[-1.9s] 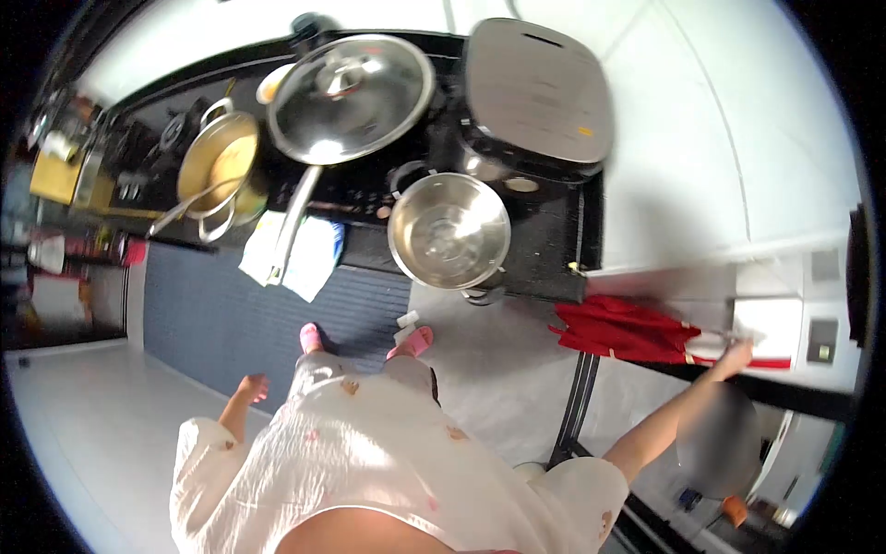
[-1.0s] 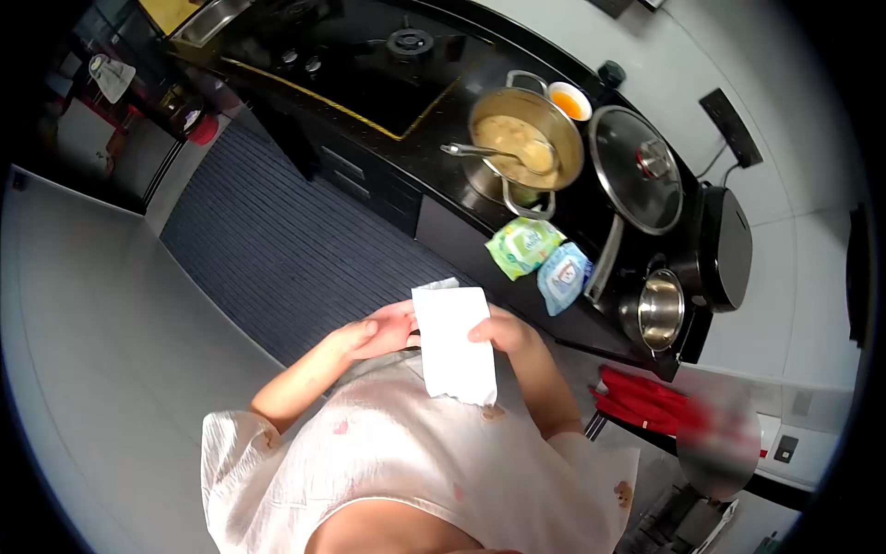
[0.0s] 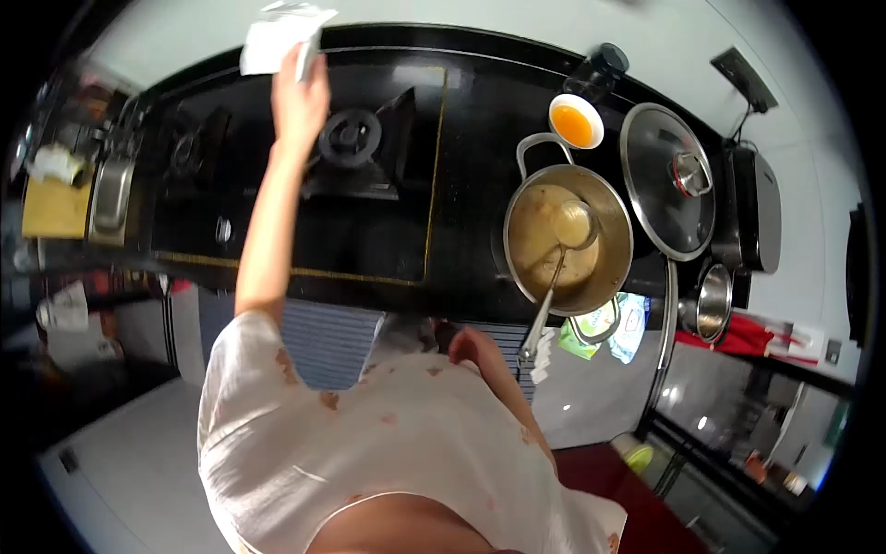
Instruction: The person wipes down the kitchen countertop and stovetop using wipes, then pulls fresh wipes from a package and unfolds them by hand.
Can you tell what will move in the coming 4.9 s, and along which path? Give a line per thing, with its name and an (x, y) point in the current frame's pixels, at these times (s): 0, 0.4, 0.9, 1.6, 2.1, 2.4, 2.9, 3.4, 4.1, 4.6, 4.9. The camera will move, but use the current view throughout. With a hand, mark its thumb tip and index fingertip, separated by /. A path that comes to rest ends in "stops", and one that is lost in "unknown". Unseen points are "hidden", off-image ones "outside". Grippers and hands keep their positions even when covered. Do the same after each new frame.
white wipe: (282, 37) (486, 72) (482, 69) (486, 133) (464, 223) (462, 263) (467, 306) (370, 297) (216, 274) (183, 269) (157, 263)
left hand: (319, 60)/(305, 46) (480, 94)/(498, 73) (489, 79)/(501, 66) (478, 152)/(508, 142) (456, 253)/(487, 235) (455, 294)/(487, 273) (443, 328)/(482, 322) (362, 322)/(391, 306) (215, 297)/(223, 277) (182, 292)/(189, 276) (156, 285)/(159, 268)
right hand: (469, 329)/(458, 349) (471, 328)/(450, 336) (467, 321)/(445, 326) (452, 322)/(431, 328) (451, 369)/(427, 375) (459, 397)/(437, 403) (456, 418)/(437, 424) (391, 394)/(373, 402) (276, 324)/(272, 340) (257, 299)/(255, 316) (201, 298)/(200, 312)

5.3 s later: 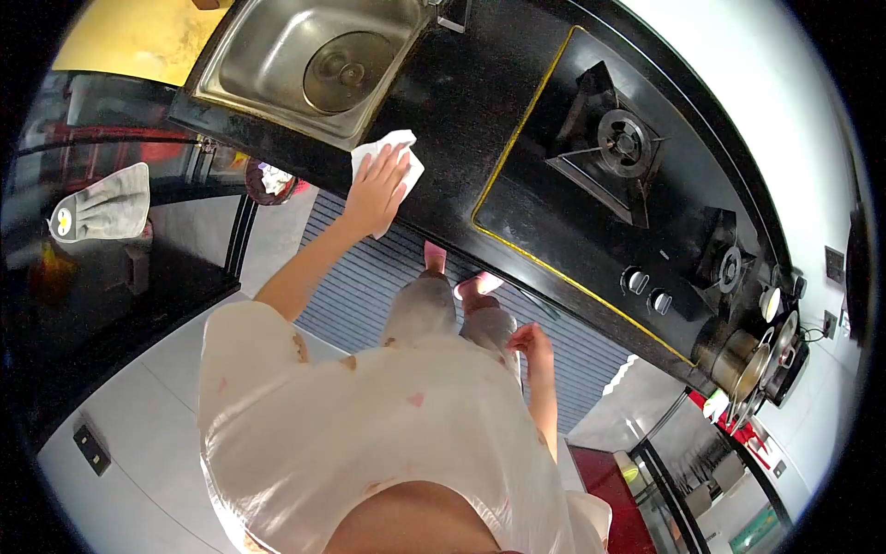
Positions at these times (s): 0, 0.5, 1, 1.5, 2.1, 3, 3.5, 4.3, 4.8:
white wipe: (388, 166) (421, 139) (422, 124) (457, 85) (445, 73) (475, 16) outside (505, 107) (491, 14)
left hand: (402, 185)/(406, 155) (443, 164)/(446, 133) (443, 138)/(439, 107) (473, 103)/(476, 84) (463, 86)/(461, 60) (496, 12)/outside outside (508, 140)/(524, 112) (518, 22)/(497, 0)
right hand: (536, 323)/(517, 335) (548, 320)/(530, 333) (553, 308)/(536, 323) (520, 299)/(498, 311) (517, 292)/(493, 303) (542, 312)/(518, 319) (543, 304)/(521, 312) (542, 311)/(518, 321) (552, 312)/(530, 320)

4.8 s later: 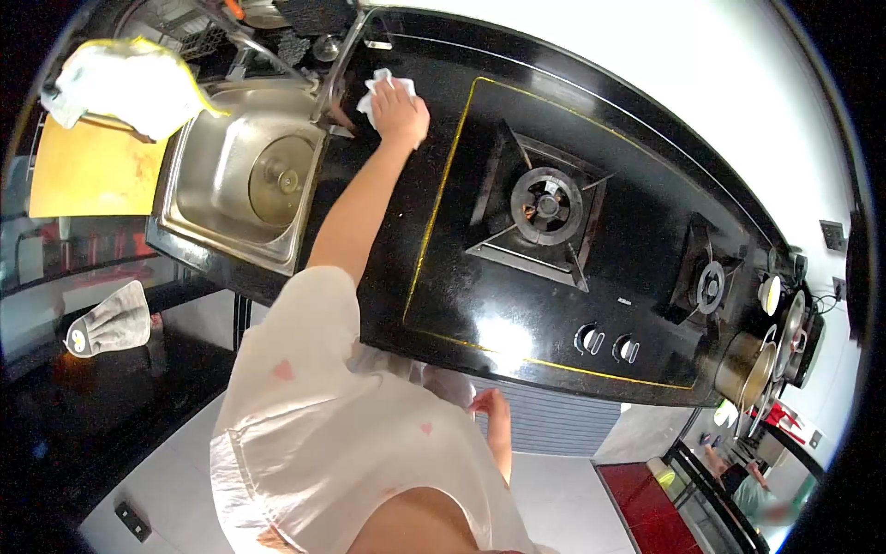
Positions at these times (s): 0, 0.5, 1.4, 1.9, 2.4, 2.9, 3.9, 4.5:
white wipe: (386, 97) (384, 53) (452, 62) (482, 58) (458, 112) (462, 116) (444, 198) (440, 311)
left hand: (414, 97)/(390, 79) (407, 56)/(391, 44) (468, 76)/(471, 55) (479, 41)/(497, 42) (477, 121)/(477, 85) (476, 136)/(487, 106) (442, 225)/(470, 198) (439, 340)/(467, 314)
right hand: (499, 391)/(479, 400) (502, 384)/(481, 393) (492, 387)/(471, 395) (489, 402)/(467, 406) (482, 400)/(460, 406) (477, 401)/(455, 405) (461, 406)/(438, 410) (468, 407)/(444, 409)

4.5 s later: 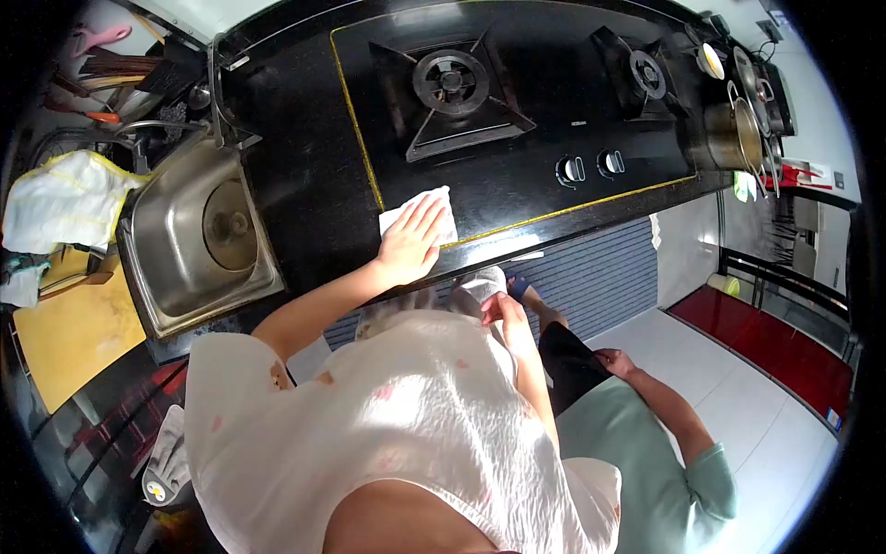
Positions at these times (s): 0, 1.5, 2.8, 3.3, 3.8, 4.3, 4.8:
white wipe: (419, 222) (524, 179) (586, 197) (599, 182) (620, 189) (657, 169) (647, 169)
left hand: (436, 248)/(443, 209) (534, 203)/(553, 176) (595, 221)/(600, 183) (604, 203)/(608, 168) (630, 215)/(634, 181) (656, 194)/(658, 193) (530, 246)/(537, 249)
right hand: (503, 292)/(484, 310) (584, 270)/(570, 284) (629, 236)/(616, 243) (661, 229)/(648, 226) (682, 218)/(674, 211) (654, 194)/(661, 181) (629, 179)/(635, 156)

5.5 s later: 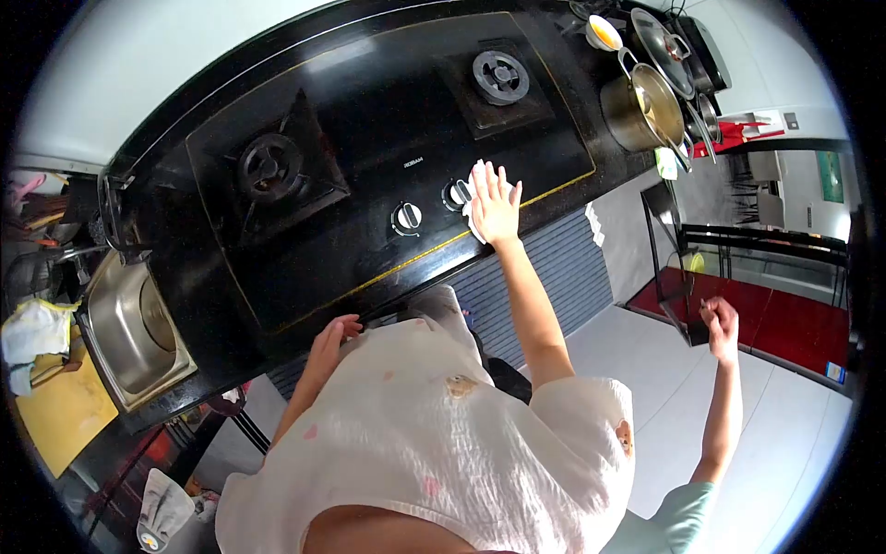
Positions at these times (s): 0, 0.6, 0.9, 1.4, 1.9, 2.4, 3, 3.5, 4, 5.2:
white wipe: (485, 205) (571, 167) (577, 146) (517, 159) (454, 137) (416, 59) (375, 83) (389, 174) (348, 53) (361, 198)
left hand: (339, 321)/(356, 319) (366, 307)/(379, 307) (385, 307)/(396, 307) (403, 304)/(413, 304) (394, 319)/(402, 317) (215, 295)/(220, 298) (381, 317)/(388, 312) (395, 316)/(401, 307) (388, 338)/(394, 332) (367, 312)/(379, 301)
right hand: (475, 197)/(480, 167) (567, 159)/(582, 144) (575, 139)/(582, 121) (505, 159)/(505, 130) (442, 137)/(430, 111) (402, 49)/(403, 29) (367, 95)/(343, 75) (402, 192)/(370, 187) (342, 53)/(328, 37) (333, 224)/(342, 171)

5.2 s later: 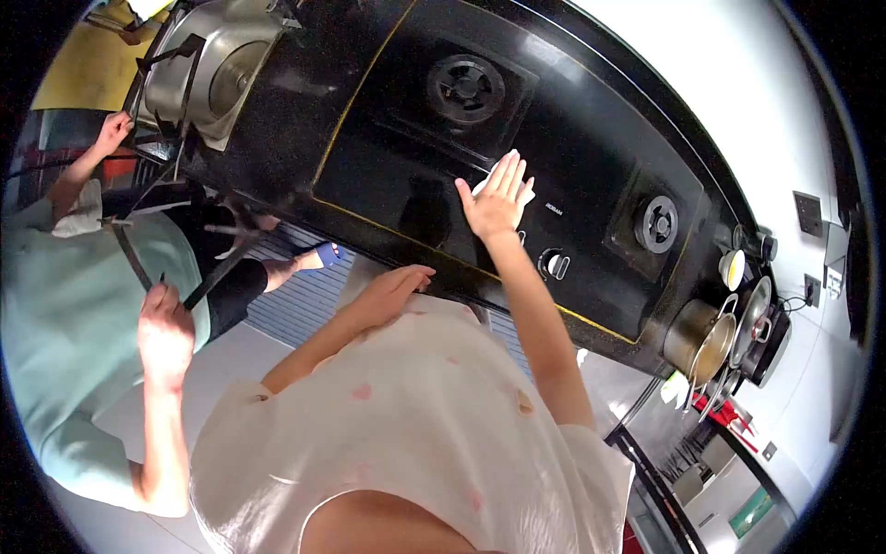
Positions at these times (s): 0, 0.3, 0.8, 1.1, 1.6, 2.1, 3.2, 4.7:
white wipe: (501, 190) (455, 192) (466, 198) (412, 165) (367, 130) (395, 82) hidden (487, 190)
left hand: (417, 274)/(429, 274) (374, 272)/(388, 273) (335, 253)/(352, 252) (322, 244)/(337, 244) (300, 233)/(317, 231) (294, 220)/(311, 217) (292, 240)/(308, 236) (349, 274)/(362, 269)
right hand: (460, 181)/(512, 156) (415, 187)/(463, 159) (457, 193)/(472, 164) (403, 170)/(407, 134) (359, 121)/(374, 91) (384, 73)/(400, 59) (352, 121)/(366, 93) (486, 203)/(492, 174)

